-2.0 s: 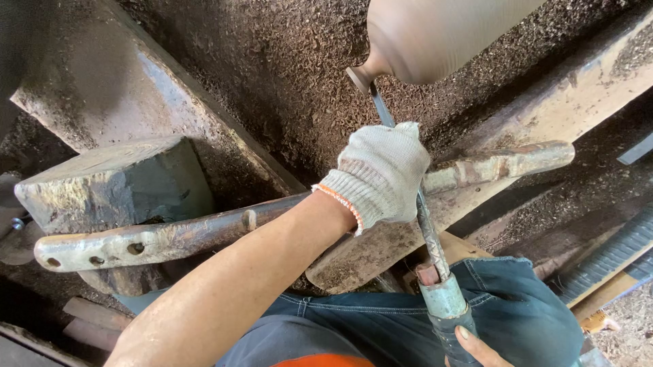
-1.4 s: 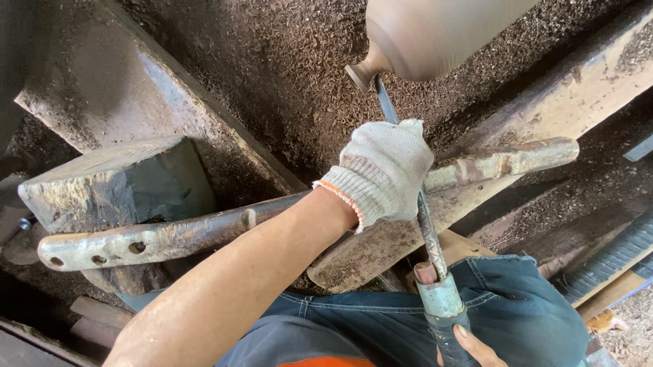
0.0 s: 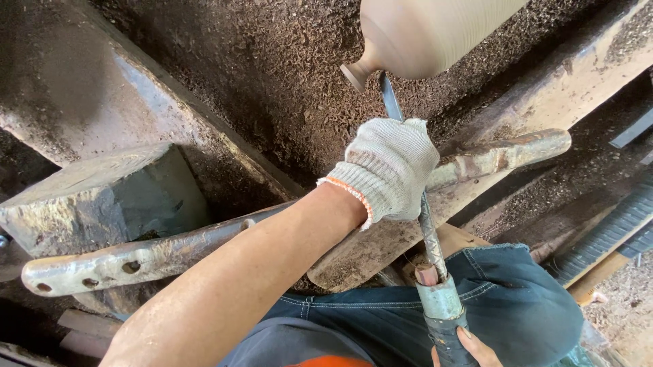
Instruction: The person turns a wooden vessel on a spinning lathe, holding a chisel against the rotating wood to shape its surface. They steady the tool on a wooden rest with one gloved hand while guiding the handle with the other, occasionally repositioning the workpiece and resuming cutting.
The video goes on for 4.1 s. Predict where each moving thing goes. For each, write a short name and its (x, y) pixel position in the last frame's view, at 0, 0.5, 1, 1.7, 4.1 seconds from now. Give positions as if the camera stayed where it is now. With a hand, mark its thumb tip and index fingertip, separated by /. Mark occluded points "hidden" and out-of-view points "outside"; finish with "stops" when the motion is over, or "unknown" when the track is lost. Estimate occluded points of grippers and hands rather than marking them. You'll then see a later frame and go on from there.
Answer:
left hand: (406, 199)/(403, 169) (411, 206)/(406, 170) (406, 210)/(401, 179) (411, 203)/(407, 167) (397, 96)/(353, 33)
right hand: (464, 325)/(436, 327) (468, 335)/(441, 332) (467, 342)/(440, 342) (472, 325)/(451, 324) unknown

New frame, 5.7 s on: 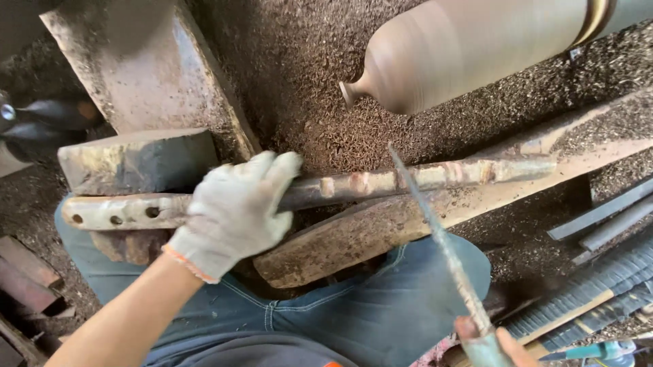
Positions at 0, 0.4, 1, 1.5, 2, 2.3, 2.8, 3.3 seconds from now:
long metal chisel with taped handle: (455, 267) (450, 244) (446, 236) stops
wooden tool rest bar with three holes: (308, 192) (292, 172) stops
left hand: (289, 214)/(291, 163) (403, 170)/(412, 149) (403, 166)/(394, 155) (403, 177)/(396, 158) (403, 183)/(396, 158) (404, 178)/(394, 156) (405, 193)/(393, 161) (404, 194)/(394, 162)
right hand: (504, 346)/(478, 337) (496, 292)/(469, 291) (513, 343)/(496, 315) (514, 345)/(492, 315) (503, 349)/(487, 316) (488, 347)/(476, 312) (503, 350)/(484, 316) (497, 353)/(478, 318)

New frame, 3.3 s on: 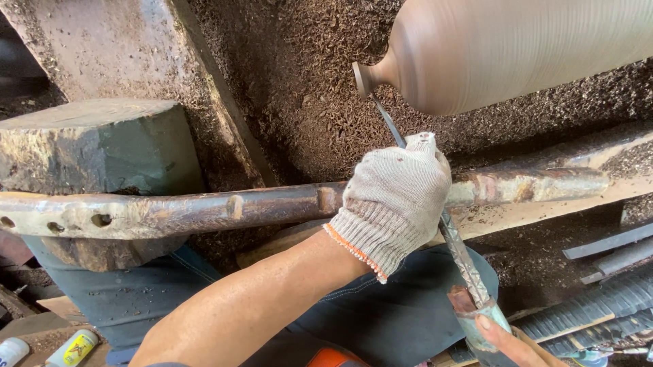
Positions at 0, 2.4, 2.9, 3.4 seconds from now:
long metal chisel with taped handle: (456, 246) (422, 272) (419, 270) (405, 278)
left hand: (428, 210)/(421, 171) (430, 189)/(413, 178) (417, 207)/(413, 177) (419, 209)/(412, 182)

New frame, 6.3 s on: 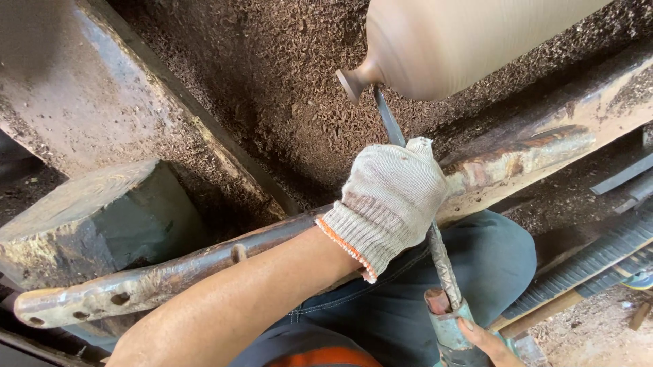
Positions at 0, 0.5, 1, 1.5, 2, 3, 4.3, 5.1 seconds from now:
left hand: (426, 201)/(417, 167) (428, 177)/(420, 146) (423, 198)/(418, 160) (422, 202)/(419, 163) (424, 195)/(417, 162) (421, 200)/(419, 156) (415, 200)/(419, 156) (410, 219)/(417, 161)
right hand: (476, 354)/(460, 345) (471, 325)/(449, 328) (453, 312)/(424, 322) (453, 317)/(420, 317) (455, 318)/(423, 317) (461, 311)/(428, 311) (463, 312)/(436, 308) (463, 317)/(438, 318)

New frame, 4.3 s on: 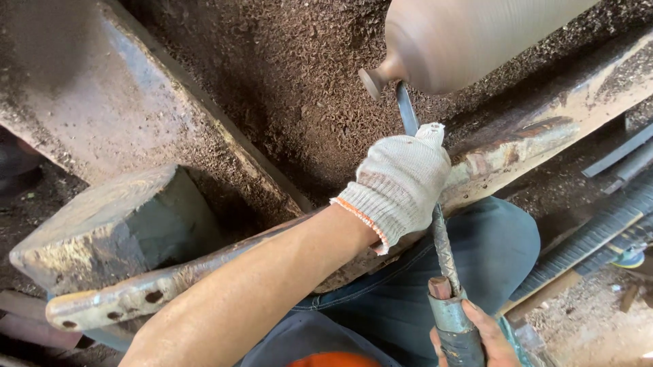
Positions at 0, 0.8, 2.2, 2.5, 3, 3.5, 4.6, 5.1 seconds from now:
long metal chisel with taped handle: (442, 241) (443, 242) (434, 253) (430, 249) (440, 242) (444, 232) (438, 257) (445, 249)
left hand: (425, 190)/(426, 148) (421, 207)/(425, 153) (431, 190)/(428, 173) (423, 207)/(418, 187) (426, 204)/(423, 173) (429, 199)/(423, 177) (427, 216)/(424, 192) (428, 212)/(430, 185)
right hand: (470, 297)/(444, 296) (472, 301)/(447, 305) (459, 345)/(448, 323) (454, 357)/(456, 323) (478, 308)/(448, 313) (482, 319)/(480, 295) (452, 327)/(424, 338) (469, 326)/(442, 334)

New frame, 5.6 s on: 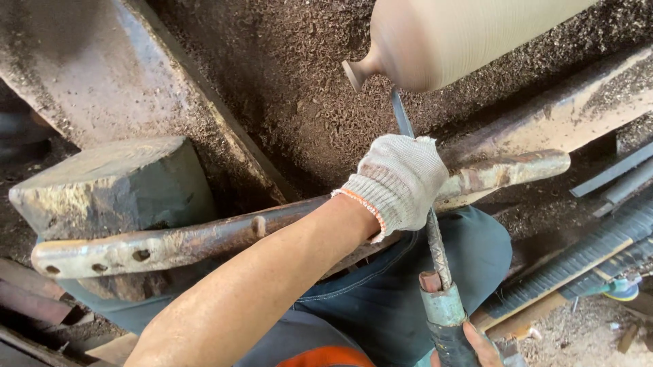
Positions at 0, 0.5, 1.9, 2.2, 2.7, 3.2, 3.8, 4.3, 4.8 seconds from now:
long metal chisel with taped handle: (436, 242) (430, 242) (418, 256) (417, 251) (417, 241) (416, 249) (414, 270) (453, 257) (454, 252)
left hand: (416, 207)/(416, 184) (414, 209)/(412, 189) (407, 211)/(406, 189) (409, 211)/(406, 186) (411, 208)/(408, 185) (406, 214)/(406, 197) (417, 215)/(449, 165) (427, 216)/(422, 193) (437, 217)/(428, 198)
right hand: (470, 325)/(439, 328) (461, 320)/(433, 322) (440, 342)/(414, 339) (442, 331)/(415, 327) (444, 312)/(415, 314) (433, 327)/(407, 337) outside/(419, 351) outside/(476, 325) (490, 321)/(467, 330)

